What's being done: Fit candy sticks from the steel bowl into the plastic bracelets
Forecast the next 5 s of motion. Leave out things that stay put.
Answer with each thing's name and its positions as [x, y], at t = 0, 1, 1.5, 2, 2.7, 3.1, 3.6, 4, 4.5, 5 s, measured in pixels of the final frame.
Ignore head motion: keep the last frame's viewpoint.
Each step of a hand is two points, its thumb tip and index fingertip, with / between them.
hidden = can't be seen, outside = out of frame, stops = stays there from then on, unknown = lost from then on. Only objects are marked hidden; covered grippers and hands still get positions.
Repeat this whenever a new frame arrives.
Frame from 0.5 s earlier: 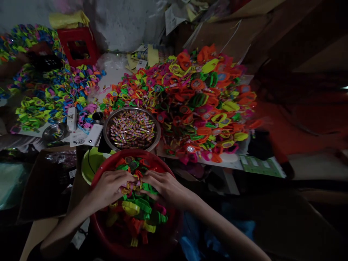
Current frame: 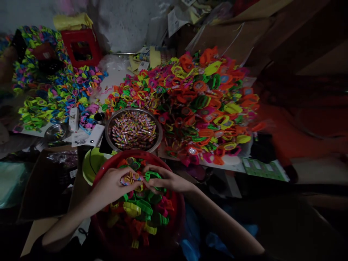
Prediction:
handful of striped candy sticks: [130, 178] [133, 183] [136, 191] [134, 194] [134, 192] [135, 191] [122, 180] [120, 180] [121, 178] [123, 179]
green plastic bracelet: [153, 178] [149, 178] [148, 185] [148, 191] [149, 190] [150, 189] hidden hidden hidden hidden
left hand: [140, 183]/[137, 181] [134, 183]/[137, 179] [138, 200]/[140, 189] [132, 192]/[137, 188] [128, 188]/[137, 185] [132, 187]/[137, 189] [130, 185]/[127, 180] [127, 182]/[128, 178] [128, 181]/[131, 177] [129, 181]/[132, 177]

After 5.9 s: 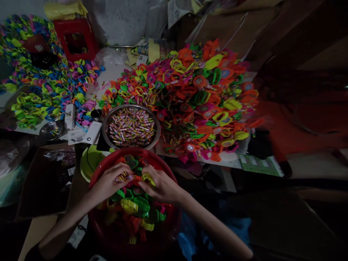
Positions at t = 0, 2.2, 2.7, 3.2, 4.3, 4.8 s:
handful of striped candy sticks: [123, 177] hidden hidden hidden [110, 172] [114, 171]
yellow plastic bracelet: [147, 178] hidden hidden [117, 244] hidden hidden

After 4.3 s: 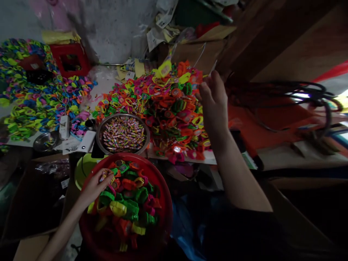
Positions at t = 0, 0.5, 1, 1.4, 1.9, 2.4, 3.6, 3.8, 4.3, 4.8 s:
handful of striped candy sticks: [105, 176] [109, 175] [115, 177] [116, 178] [119, 181] [120, 183] [121, 180] [121, 181] [118, 189] [107, 182]
orange plastic bracelet: [129, 185] [129, 185] [128, 176] [133, 174] [132, 175] [132, 175] [129, 180] [130, 180] hidden hidden
left hand: [113, 175]/[112, 174] [117, 174]/[119, 173] [125, 180]/[124, 172] [124, 179]/[120, 176] [119, 182]/[121, 180] [113, 182]/[121, 179] [119, 181]/[121, 178] [118, 182]/[121, 178] [120, 188]/[122, 187] [112, 182]/[113, 179]

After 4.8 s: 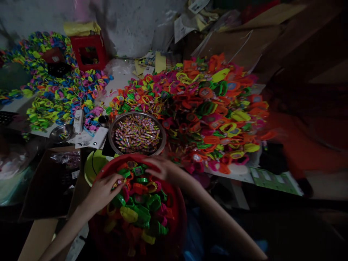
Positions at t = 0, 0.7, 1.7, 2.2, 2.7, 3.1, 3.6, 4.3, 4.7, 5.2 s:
handful of striped candy sticks: [117, 184] [123, 181] [129, 180] [122, 179] [115, 178] [111, 178] [116, 177] hidden hidden hidden
green plastic bracelet: [139, 171] [138, 177] [142, 180] [144, 188] [146, 188] hidden hidden hidden hidden hidden
orange plastic bracelet: [139, 188] [139, 188] [139, 188] [139, 188] [139, 188] [139, 188] [139, 188] [140, 176] [139, 178] [140, 185]
left hand: [122, 185]/[124, 181] [129, 182]/[131, 173] [130, 181]/[132, 179] [128, 190]/[134, 188] [128, 191]/[132, 189] [114, 179]/[114, 175] [118, 179]/[120, 176] [125, 176]/[127, 171] [126, 175]/[129, 174] [127, 183]/[130, 182]

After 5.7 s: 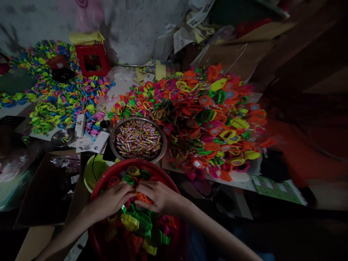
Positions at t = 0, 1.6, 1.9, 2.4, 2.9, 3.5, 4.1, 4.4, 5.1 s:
left hand: [130, 194]/[132, 195] [125, 136]/[133, 136] [125, 134]/[133, 136] [131, 133]/[141, 139] [130, 131]/[139, 136] [136, 135]/[137, 134] [131, 131]/[132, 127] [121, 134]/[131, 134] [127, 133]/[128, 132]
right hand: [135, 203]/[137, 196] [229, 117]/[232, 100] [173, 161]/[169, 152] [166, 167]/[162, 158] [167, 171]/[162, 163] [165, 174]/[161, 167] [164, 176]/[160, 167] stops

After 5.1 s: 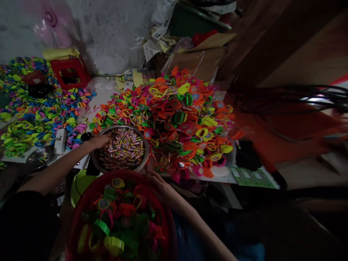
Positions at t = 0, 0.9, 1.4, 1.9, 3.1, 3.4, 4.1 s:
left hand: [109, 144]/[111, 144] [111, 152]/[118, 147] [113, 142]/[114, 138] [120, 146]/[126, 143] [123, 145]/[126, 140] [119, 144]/[123, 140] [134, 147]/[134, 143]

